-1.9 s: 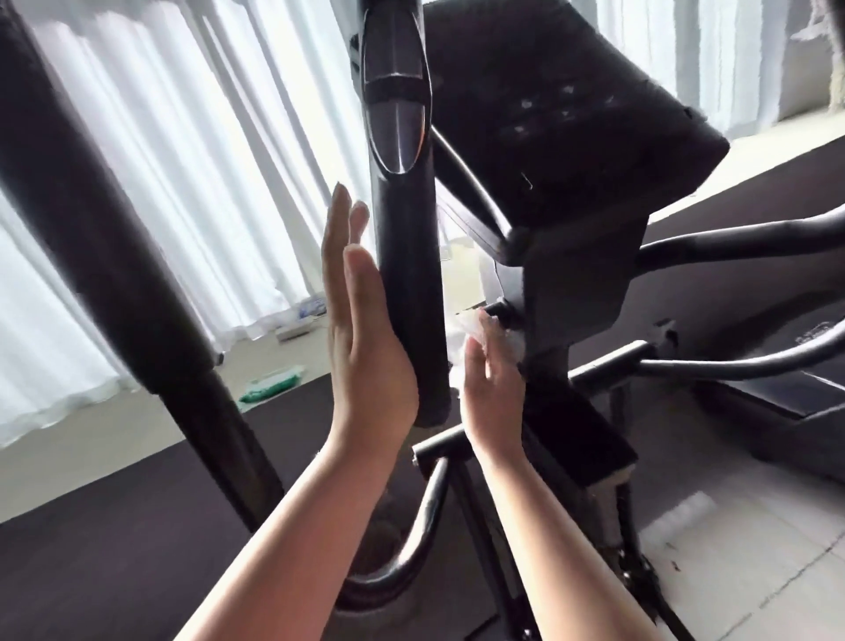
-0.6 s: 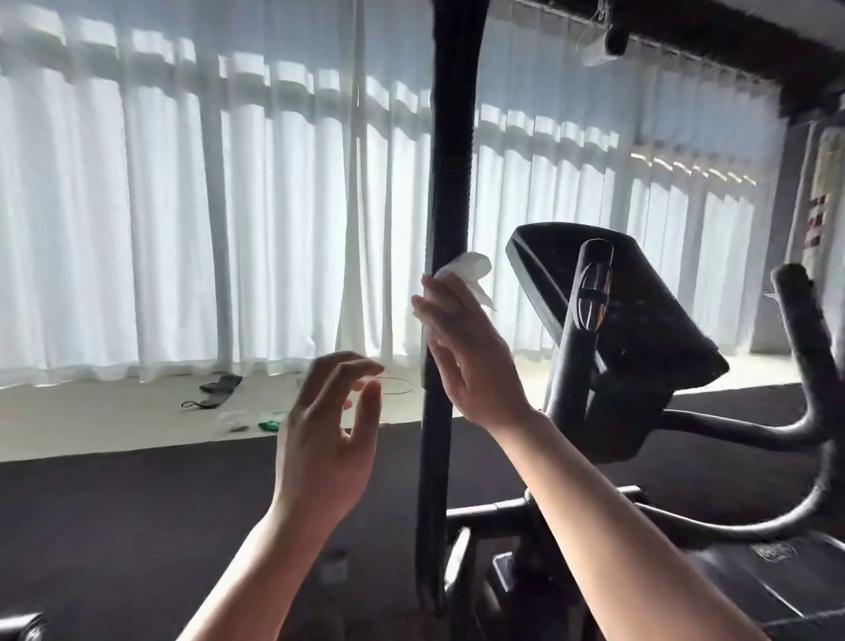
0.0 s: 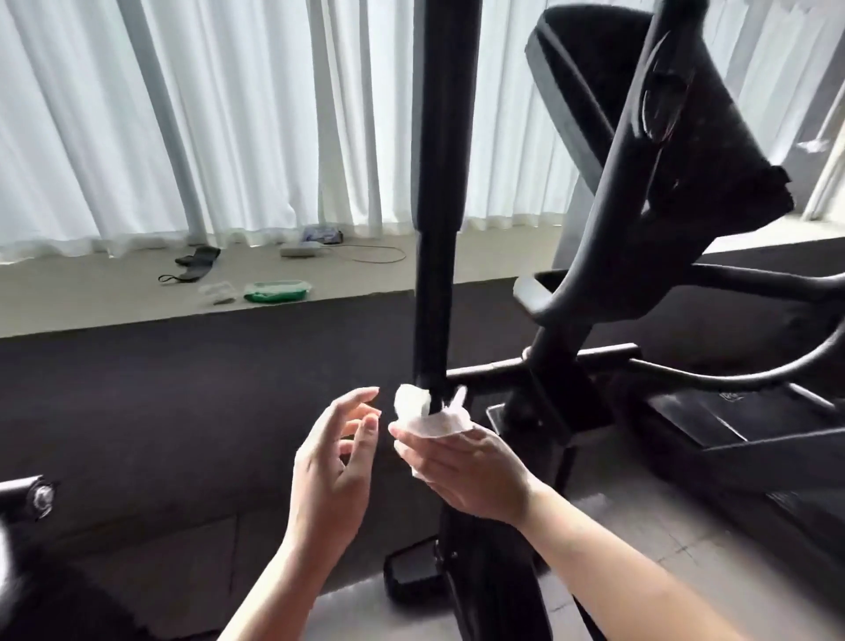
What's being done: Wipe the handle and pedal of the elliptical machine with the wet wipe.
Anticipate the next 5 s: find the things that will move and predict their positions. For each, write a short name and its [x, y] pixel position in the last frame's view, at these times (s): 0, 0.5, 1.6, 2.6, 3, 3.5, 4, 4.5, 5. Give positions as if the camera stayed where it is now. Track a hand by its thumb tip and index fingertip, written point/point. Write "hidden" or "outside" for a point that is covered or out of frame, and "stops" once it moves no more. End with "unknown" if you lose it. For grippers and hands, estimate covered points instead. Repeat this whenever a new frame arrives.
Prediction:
white wet wipe: [430, 414] [470, 500] hidden hidden hidden hidden hidden hidden hidden
left hand: [374, 422]/[382, 395] [417, 536]/[429, 518] unknown
right hand: [416, 462]/[398, 443] [464, 526]/[456, 524] unknown

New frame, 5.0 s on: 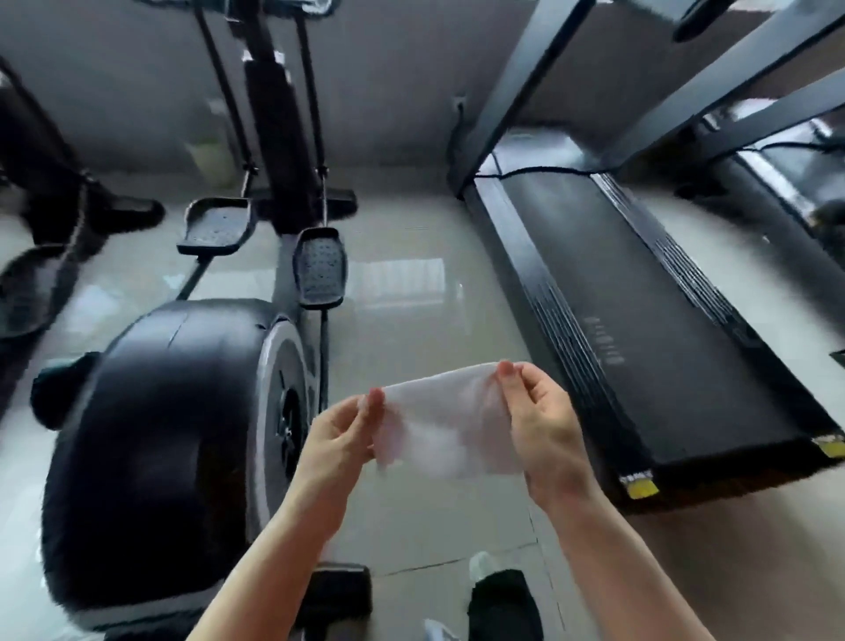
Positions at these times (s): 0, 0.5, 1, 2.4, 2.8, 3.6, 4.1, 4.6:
white wet wipe: [445, 420] [438, 239] [348, 70] outside outside outside outside outside
left hand: [385, 389]/[398, 418] [415, 214]/[410, 262] [338, 72]/[353, 73] outside outside outside stops
right hand: [503, 361]/[485, 392] [451, 200]/[441, 201] [356, 56]/[354, 60] outside outside outside outside outside

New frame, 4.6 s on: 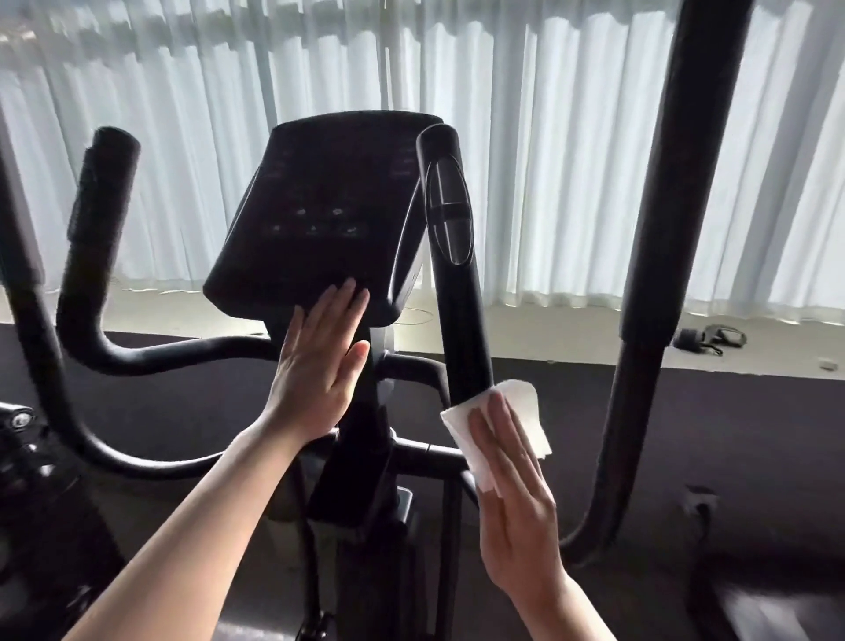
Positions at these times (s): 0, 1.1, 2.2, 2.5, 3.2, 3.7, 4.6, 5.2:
white wet wipe: [496, 423] [481, 367] [447, 484] [348, 401] [436, 365] [439, 359] [443, 378] [394, 395]
left hand: [362, 340]/[357, 287] [489, 394]/[472, 330] [438, 471]/[424, 444] [354, 411]/[341, 421] [421, 368]/[433, 354] [422, 351]/[444, 351] [420, 383]/[446, 370] [345, 354]/[371, 330]
right hand: [486, 458]/[480, 407] [483, 373]/[461, 360] [432, 489]/[418, 458] [443, 388]/[446, 365] [442, 374]/[439, 364] [444, 371]/[443, 365] [449, 373]/[449, 357] [434, 392]/[426, 337]

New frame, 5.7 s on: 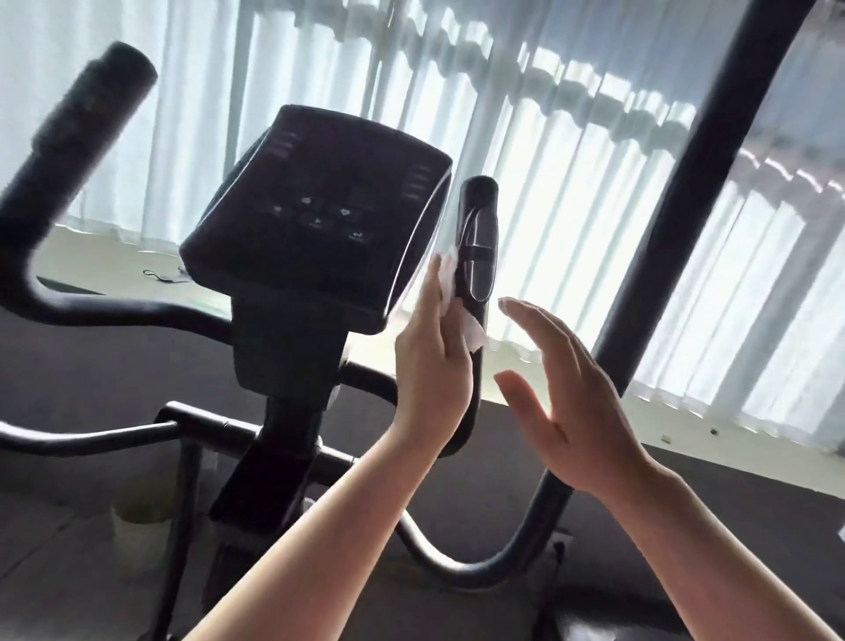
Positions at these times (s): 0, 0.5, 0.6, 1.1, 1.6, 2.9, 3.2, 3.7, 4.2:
white wet wipe: [458, 304] [471, 214] [468, 247] [445, 445] [587, 423] [645, 224] [594, 370] [710, 56] outside
left hand: [449, 301]/[432, 253] [447, 243]/[463, 178] [431, 288]/[451, 220] [416, 461]/[446, 408] [581, 410]/[596, 397] [549, 265]/[547, 249] [564, 206]/[552, 200] [565, 202]/[564, 156] [564, 206]/[571, 162]
right hand: [502, 360]/[508, 293] [544, 334]/[538, 282] [548, 340]/[541, 291] [496, 433]/[491, 370] [596, 396]/[605, 395] [661, 235]/[654, 242] [615, 345]/[613, 358] [750, 19]/[737, 24] outside

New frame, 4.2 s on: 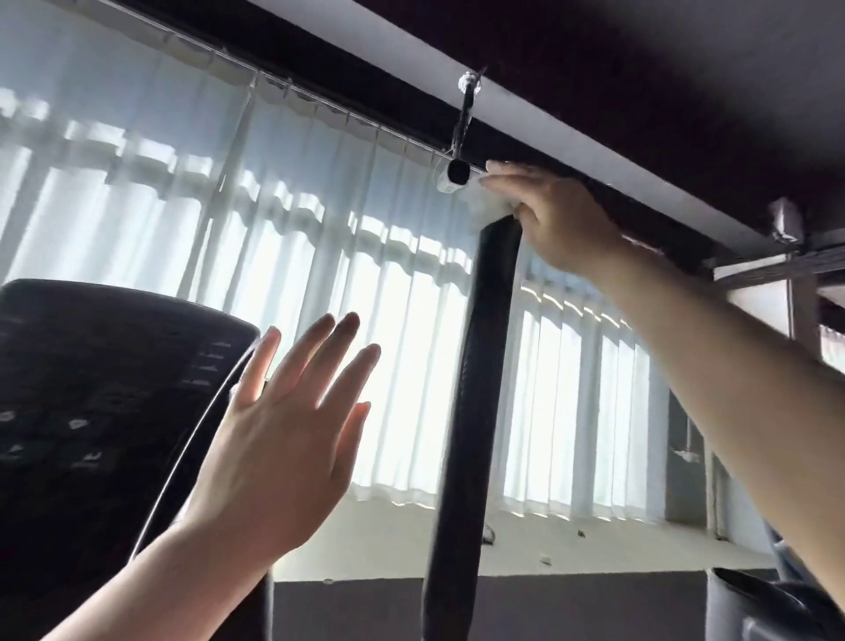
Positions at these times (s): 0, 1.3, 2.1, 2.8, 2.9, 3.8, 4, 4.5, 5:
white wet wipe: [488, 201] [520, 200] [462, 347] [457, 475] [453, 499] outside outside outside outside
left hand: [358, 403]/[362, 350] [480, 384]/[514, 347] [399, 576]/[438, 498] outside/[379, 613] outside/[355, 629] outside outside outside outside
right hand: [525, 202]/[491, 182] [519, 246]/[528, 205] [481, 330]/[471, 301] [457, 490]/[473, 432] [454, 514]/[472, 451] outside outside outside outside

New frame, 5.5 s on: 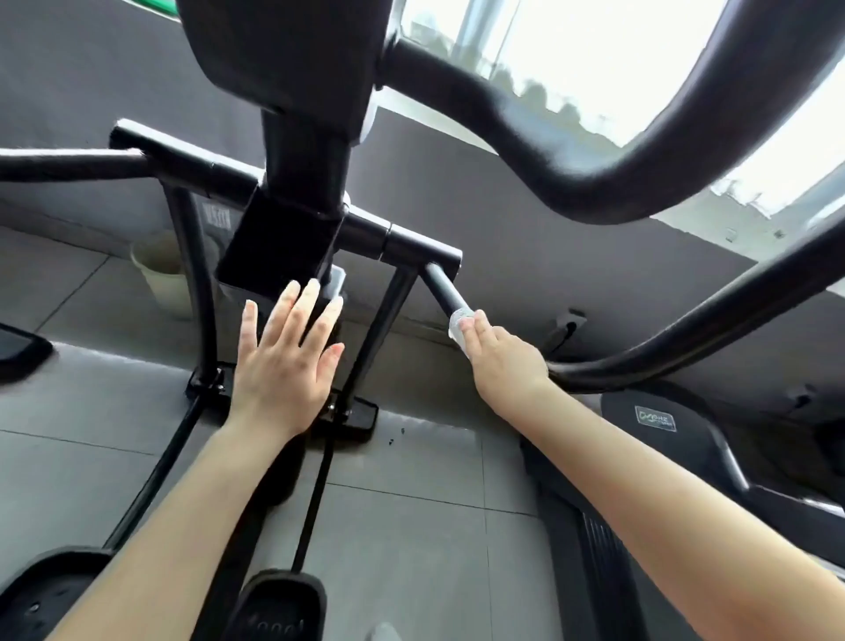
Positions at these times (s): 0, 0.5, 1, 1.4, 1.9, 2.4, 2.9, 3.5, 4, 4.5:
white wet wipe: [461, 328] [426, 280] [423, 270] [476, 343] [553, 375] [764, 238] [636, 460] [672, 426] [594, 315] [522, 267]
left hand: [336, 346]/[332, 303] [303, 328]/[279, 273] [306, 331]/[284, 274] [310, 325]/[282, 274] [443, 406]/[435, 358] [577, 414]/[570, 356] [634, 486]/[640, 463] [660, 401]/[657, 393] [581, 309]/[582, 313] [519, 261]/[522, 254]
right hand: [486, 351]/[467, 304] [447, 316]/[442, 270] [434, 305]/[427, 258] [491, 373]/[484, 354] [586, 391]/[569, 357] [759, 256]/[768, 217] [652, 442]/[622, 417] [659, 399]/[662, 378] [589, 292]/[597, 293] [504, 253]/[514, 256]

